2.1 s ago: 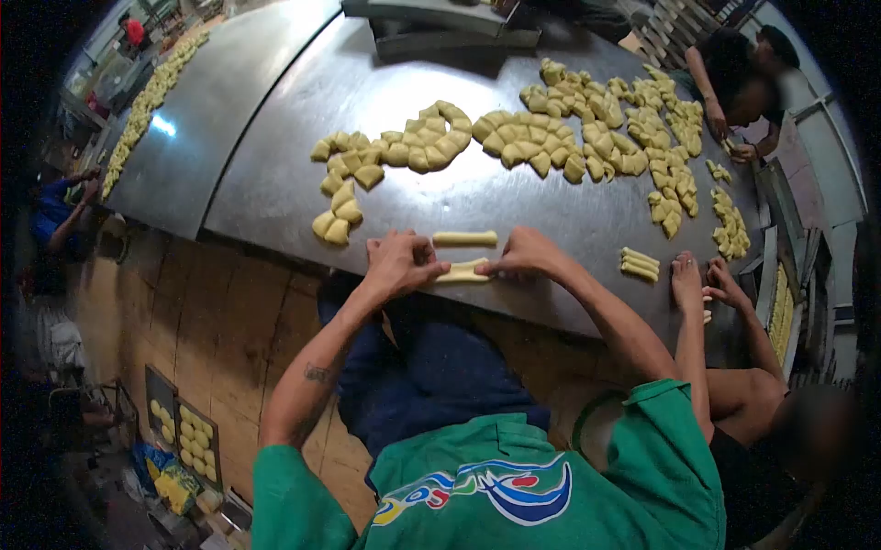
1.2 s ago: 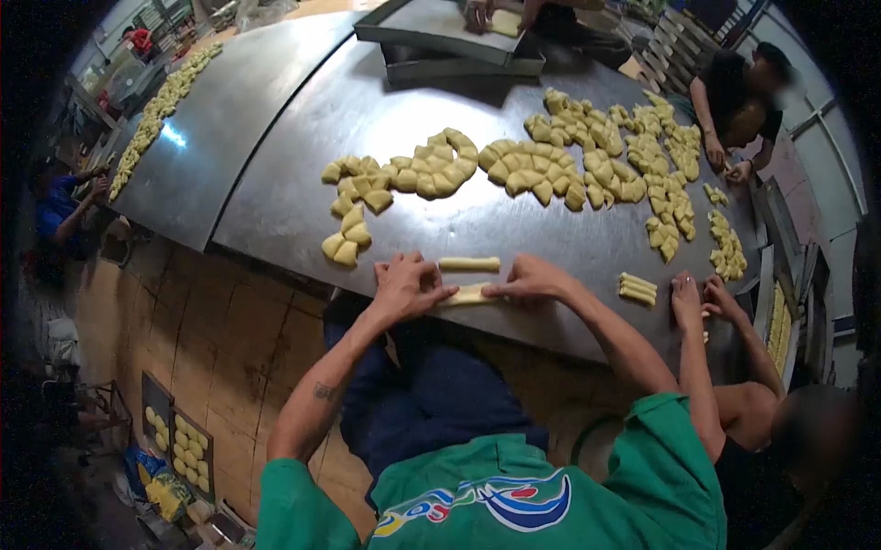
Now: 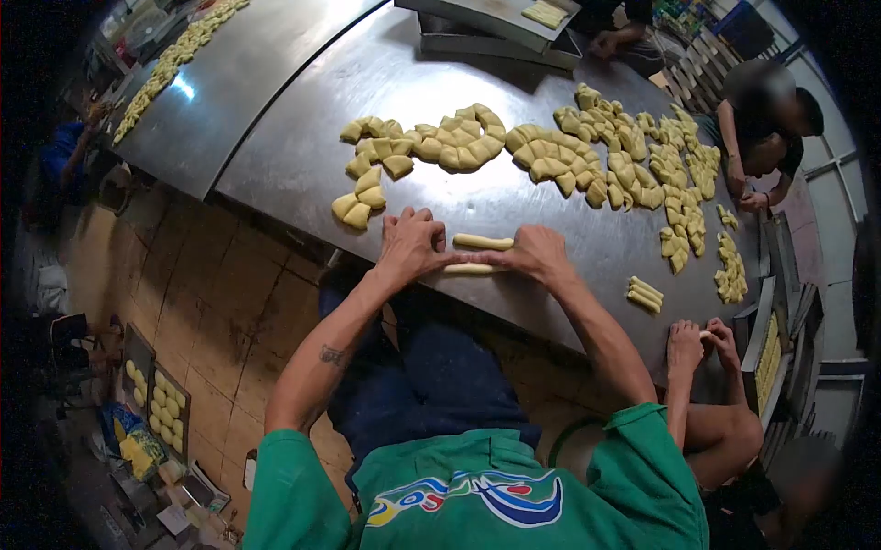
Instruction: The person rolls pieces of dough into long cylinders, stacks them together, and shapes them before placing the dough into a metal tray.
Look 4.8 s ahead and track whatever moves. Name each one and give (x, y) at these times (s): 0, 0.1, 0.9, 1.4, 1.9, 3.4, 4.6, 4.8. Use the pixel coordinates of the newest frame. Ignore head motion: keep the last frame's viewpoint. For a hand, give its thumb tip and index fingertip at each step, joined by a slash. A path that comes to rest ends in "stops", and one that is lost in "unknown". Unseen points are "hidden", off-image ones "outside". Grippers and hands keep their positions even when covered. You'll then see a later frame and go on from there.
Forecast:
rolled yellow dough stick: (471, 268) (472, 268) (480, 264) (488, 233) (486, 234) (512, 230) stops
yellow dough piece: (343, 205) (343, 205) (343, 205) (343, 205) (343, 205) (344, 214) (439, 355) (431, 355)
left hand: (464, 262)/(433, 253) (464, 262)/(435, 252) (448, 263)/(440, 252) (458, 237)/(458, 228) (458, 230)/(462, 224) (348, 211)/(342, 210) (441, 367)/(442, 351) (437, 366)/(433, 352)
right hand: (477, 262)/(528, 256) (479, 261)/(527, 258) (520, 268)/(522, 261) (518, 241)/(516, 232) (519, 236)/(517, 228) (528, 265)/(550, 231) (448, 359)/(447, 350) (450, 359)/(444, 350)

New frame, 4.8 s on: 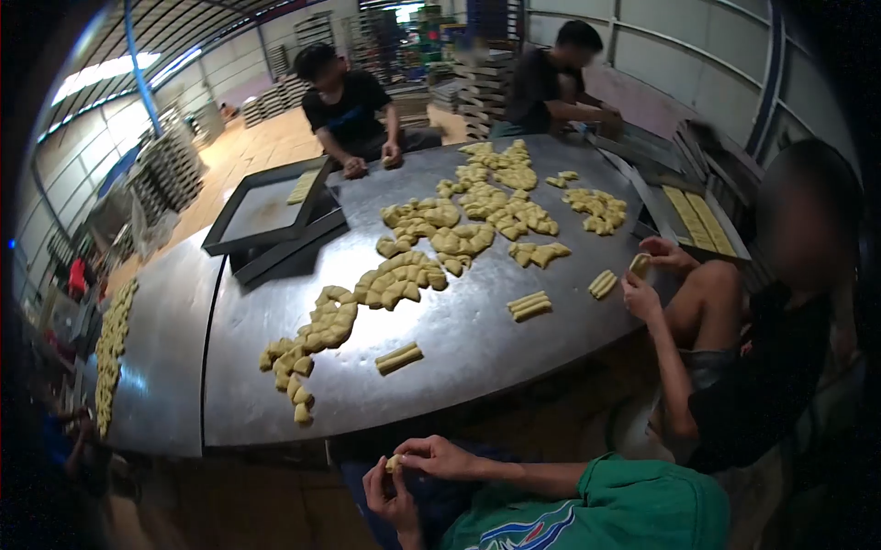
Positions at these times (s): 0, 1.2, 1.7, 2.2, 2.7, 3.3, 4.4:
yellow dough piece: (394, 463) (413, 410) (407, 401) (406, 402) (406, 399) (401, 400) (406, 394)
left hand: (396, 466)/(387, 460) (407, 405)/(409, 406) (400, 403)/(386, 401) stops
right hand: (402, 457)/(398, 455) (412, 399)/(418, 403) (422, 390)/(433, 381) (414, 403)/(441, 391) (409, 403)/(441, 386) (422, 408)/(441, 383) (419, 388)/(452, 368)

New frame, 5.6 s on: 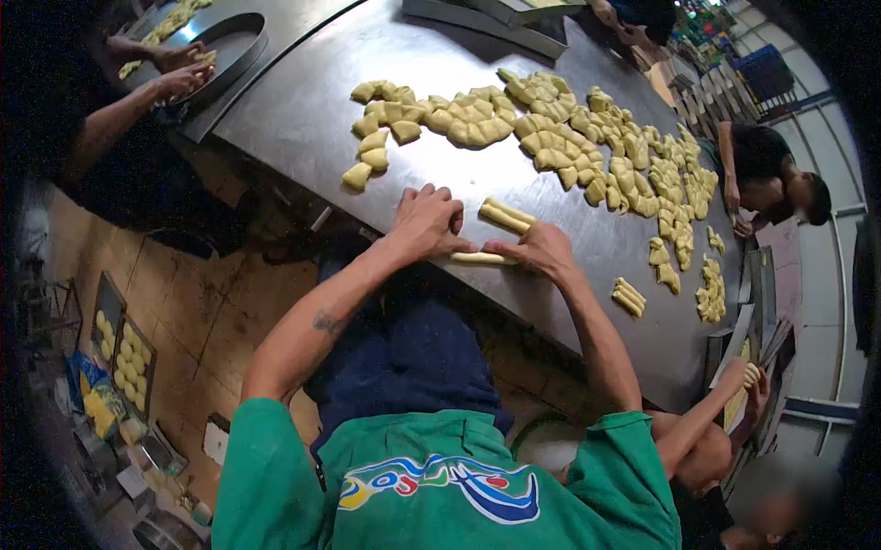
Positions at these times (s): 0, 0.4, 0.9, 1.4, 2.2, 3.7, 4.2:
rolled yellow dough stick: (511, 210) (511, 210) (511, 210) (511, 210) (511, 212) (535, 300) (644, 336)
rolled yellow dough stick: (505, 220) (505, 220) (505, 220) (505, 220) (506, 221) (533, 309) (640, 343)
yellow dough piece: (480, 257) (483, 259) (488, 256) (517, 201) (514, 204) (537, 291) (646, 329)
left hand: (471, 250)/(450, 230) (475, 246)/(452, 230) (465, 256)/(467, 243) (494, 187)/(494, 182) (487, 199)/(494, 187) (495, 293)/(500, 279) (476, 288)/(479, 285)
right hand: (487, 249)/(530, 258) (501, 254)/(527, 268) (513, 269)/(518, 262) (546, 210)/(546, 205) (544, 219)/(541, 212) (589, 302)/(584, 291) (670, 336)/(669, 332)

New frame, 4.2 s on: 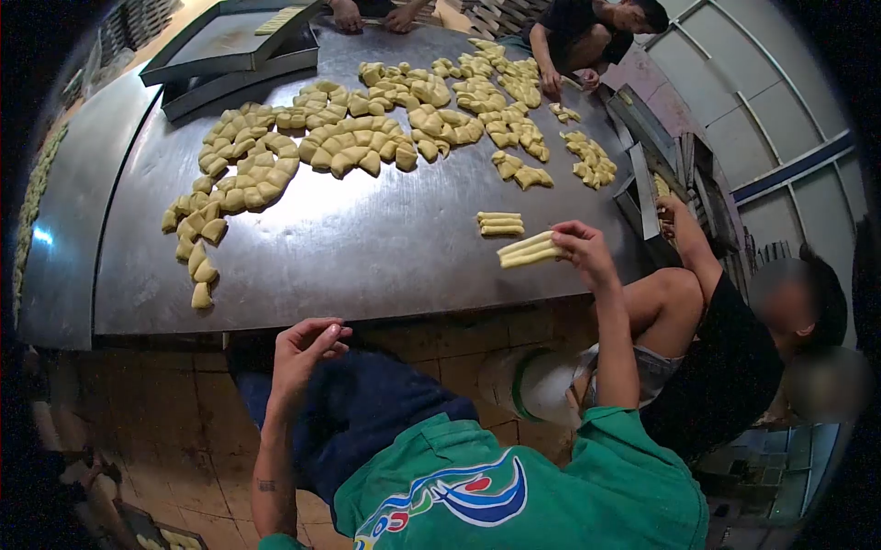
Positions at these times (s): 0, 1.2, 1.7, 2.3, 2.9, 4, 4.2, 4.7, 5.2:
rolled yellow dough stick: (530, 250) (511, 260) stops
rolled yellow dough stick: (531, 258) (511, 268) stops
yellow dough piece: (527, 243) (510, 253) stops
yellow dough piece: (201, 296) (200, 295) (377, 402) (360, 397) (345, 393) (326, 349) (335, 292) (328, 283) (329, 281)
left hand: (333, 326)/(339, 320) (202, 294)/(191, 295) (372, 421)/(356, 396) (286, 446)/(279, 448) (333, 437)/(320, 419) (317, 351)/(323, 344) (323, 283)/(327, 280) (311, 289)/(295, 284) (315, 289)/(294, 286)
right hand: (556, 234)/(553, 229) (429, 298)/(427, 302) (372, 377)/(366, 393) (378, 394)/(399, 378) (324, 378)/(324, 383) (325, 331)/(324, 326) (331, 292)/(335, 296) (337, 273)/(356, 277) (336, 279)/(369, 275)

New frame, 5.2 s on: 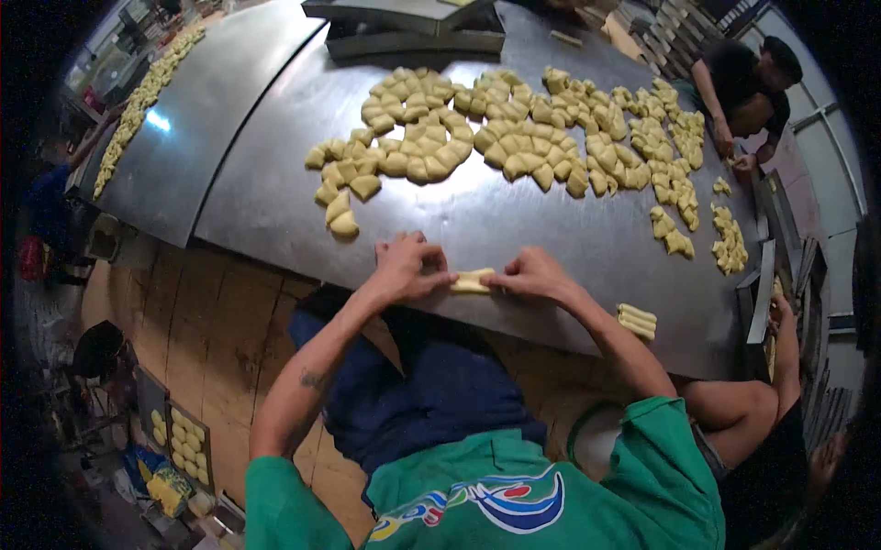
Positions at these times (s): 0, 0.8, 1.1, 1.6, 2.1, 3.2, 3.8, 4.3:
left hand: (457, 285)/(436, 273) (454, 269)/(432, 261) (464, 272)/(434, 261) (470, 277)/(437, 266) (470, 277)/(437, 264) (455, 271)/(425, 261) (453, 264)/(426, 252) (455, 262)/(427, 252)
right hand: (482, 283)/(510, 288) (483, 267)/(520, 277) (469, 271)/(512, 266) (481, 278)/(521, 265) (483, 283)/(524, 271) (486, 274)/(520, 272) (474, 258)/(521, 255) (484, 261)/(516, 262)

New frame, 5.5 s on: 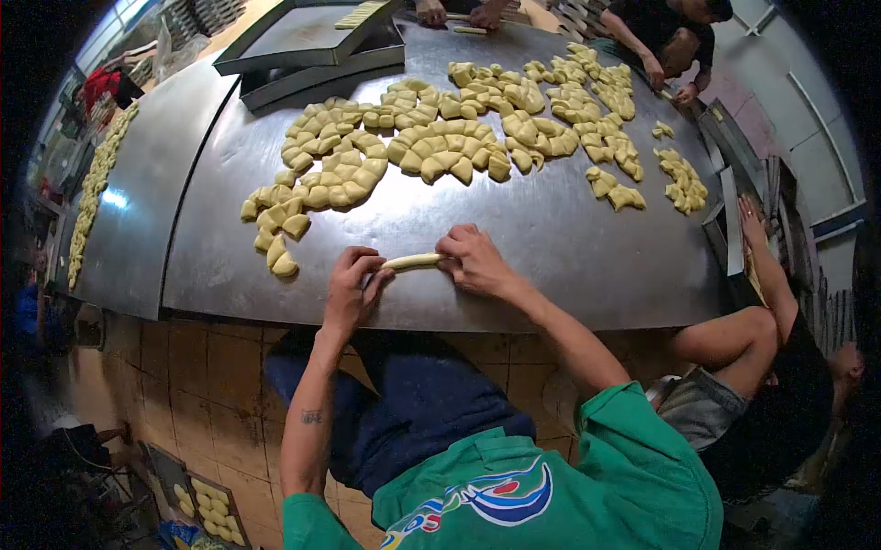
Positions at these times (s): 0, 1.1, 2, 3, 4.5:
yellow dough piece: hidden (373, 311) (414, 315) (406, 307) (411, 305)
left hand: (390, 273)/(383, 263) (364, 320)/(368, 307) (403, 307)/(396, 307) (402, 320)/(372, 309) (408, 305)/(375, 297)
right hand: (444, 263)/(442, 252) (381, 322)/(375, 305) (419, 305)/(426, 302) (410, 320)/(449, 301) (411, 302)/(455, 284)

